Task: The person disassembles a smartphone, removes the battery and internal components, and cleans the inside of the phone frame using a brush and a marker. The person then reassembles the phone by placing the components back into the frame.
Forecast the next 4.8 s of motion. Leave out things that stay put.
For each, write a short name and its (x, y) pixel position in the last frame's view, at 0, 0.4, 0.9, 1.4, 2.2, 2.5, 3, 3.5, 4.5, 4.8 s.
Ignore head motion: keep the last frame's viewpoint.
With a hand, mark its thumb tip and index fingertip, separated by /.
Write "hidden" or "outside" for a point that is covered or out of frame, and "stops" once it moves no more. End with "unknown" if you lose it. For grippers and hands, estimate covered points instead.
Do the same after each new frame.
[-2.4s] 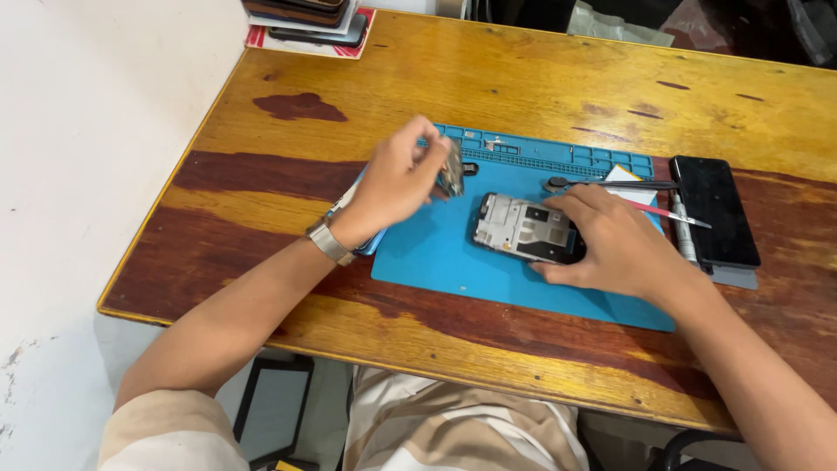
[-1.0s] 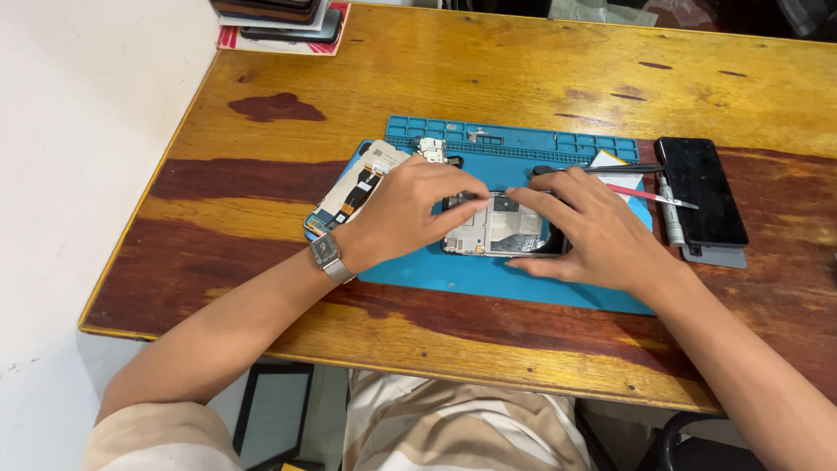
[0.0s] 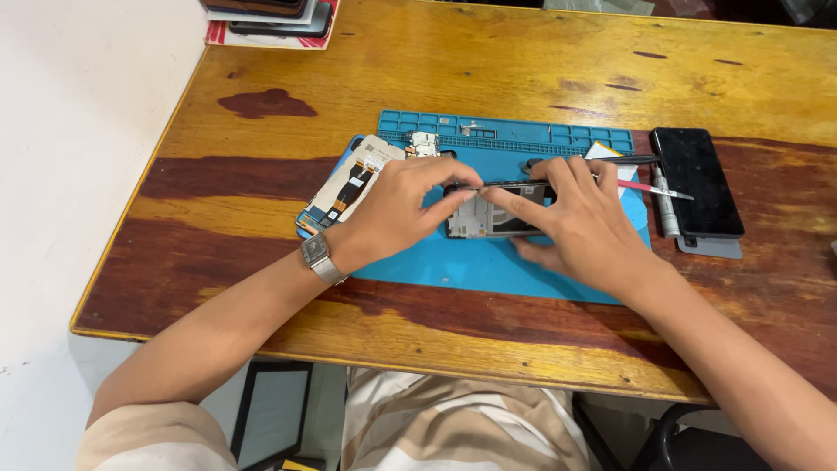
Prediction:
phone mid-frame with black edge: (504, 211) (513, 208) (509, 225) (506, 233) (506, 233) (504, 239) (482, 206) (448, 232) (456, 254) (457, 256)
red-handled metal pry tool: (641, 187) (641, 187) (641, 187) (641, 187) (667, 108) (679, 119) (589, 167) (546, 221) stops
gray pen-shaped tool: (664, 203) (664, 203) (664, 203) (664, 203) (664, 203) (664, 203) hidden hidden (663, 203) (596, 223)
left hand: (471, 199)/(476, 183) (472, 215)/(484, 194) (455, 257)/(464, 246) (467, 261)/(483, 174) (455, 288)/(450, 195) (455, 279)/(449, 208) (461, 210)/(467, 133) (422, 142)/(489, 163) (425, 158)/(504, 177) (417, 162)/(505, 178)
right hand: (521, 243)/(489, 194) (554, 226)/(550, 204) (532, 282)/(536, 243) (643, 155)/(645, 141) (644, 147)/(649, 138) (646, 135)/(646, 122) (598, 180)/(592, 173) (604, 192)/(622, 182) (693, 193)/(695, 183) (577, 239)/(580, 228)

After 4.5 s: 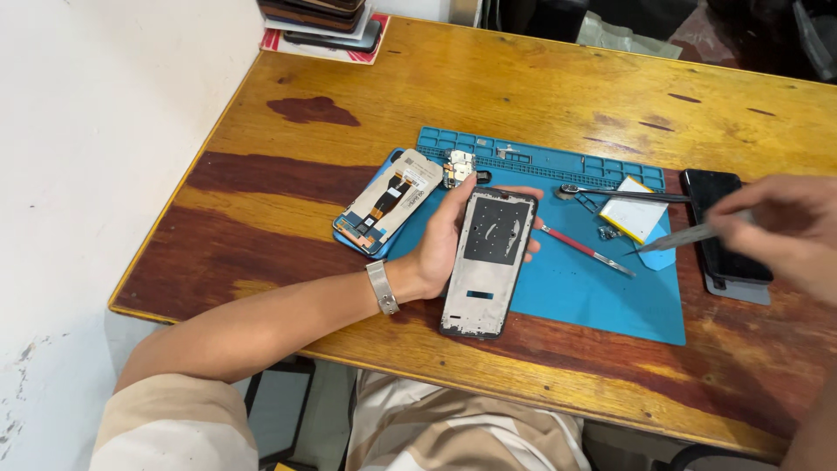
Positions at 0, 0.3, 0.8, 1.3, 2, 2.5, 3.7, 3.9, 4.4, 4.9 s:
phone mid-frame with black edge: (489, 263) (492, 264) (503, 271) (503, 286) stops
gray pen-shaped tool: (691, 235) (627, 247) (639, 289) (584, 269) (579, 256) (583, 253) (580, 253) (577, 253) (575, 253) (582, 253)
left hand: (470, 170)/(542, 195) (464, 172)/(544, 195) (476, 175)/(550, 201) (490, 197)/(540, 232) (493, 192)/(541, 232) (489, 194)/(540, 240) (497, 191)/(545, 239) (496, 192)/(542, 240) (496, 193)/(529, 215) (499, 197)/(534, 225)
right hand: (719, 229)/(721, 219) (606, 262)/(609, 252) (574, 263)/(585, 250) (531, 241)/(545, 230) (528, 231)/(541, 227) (528, 230)/(540, 227) (526, 231)/(533, 226) (526, 231)/(534, 225) (527, 226)/(543, 223) (532, 227)/(549, 226)

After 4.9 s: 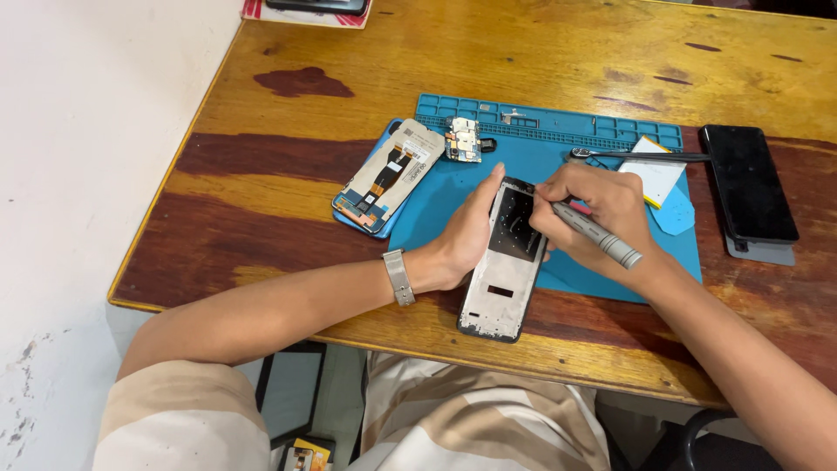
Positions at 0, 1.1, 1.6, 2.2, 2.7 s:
gray pen-shaped tool: (588, 229) (589, 218) (596, 223) (587, 235) (626, 250)
left hand: (497, 171)/(537, 199) (497, 166)/(537, 207) (497, 169)/(534, 209) (497, 173)/(532, 190) (497, 174)/(554, 214)
right hand: (534, 202)/(553, 201) (527, 195)/(538, 197) (536, 196)/(547, 202) (531, 203)/(547, 202) (556, 215)/(572, 215)

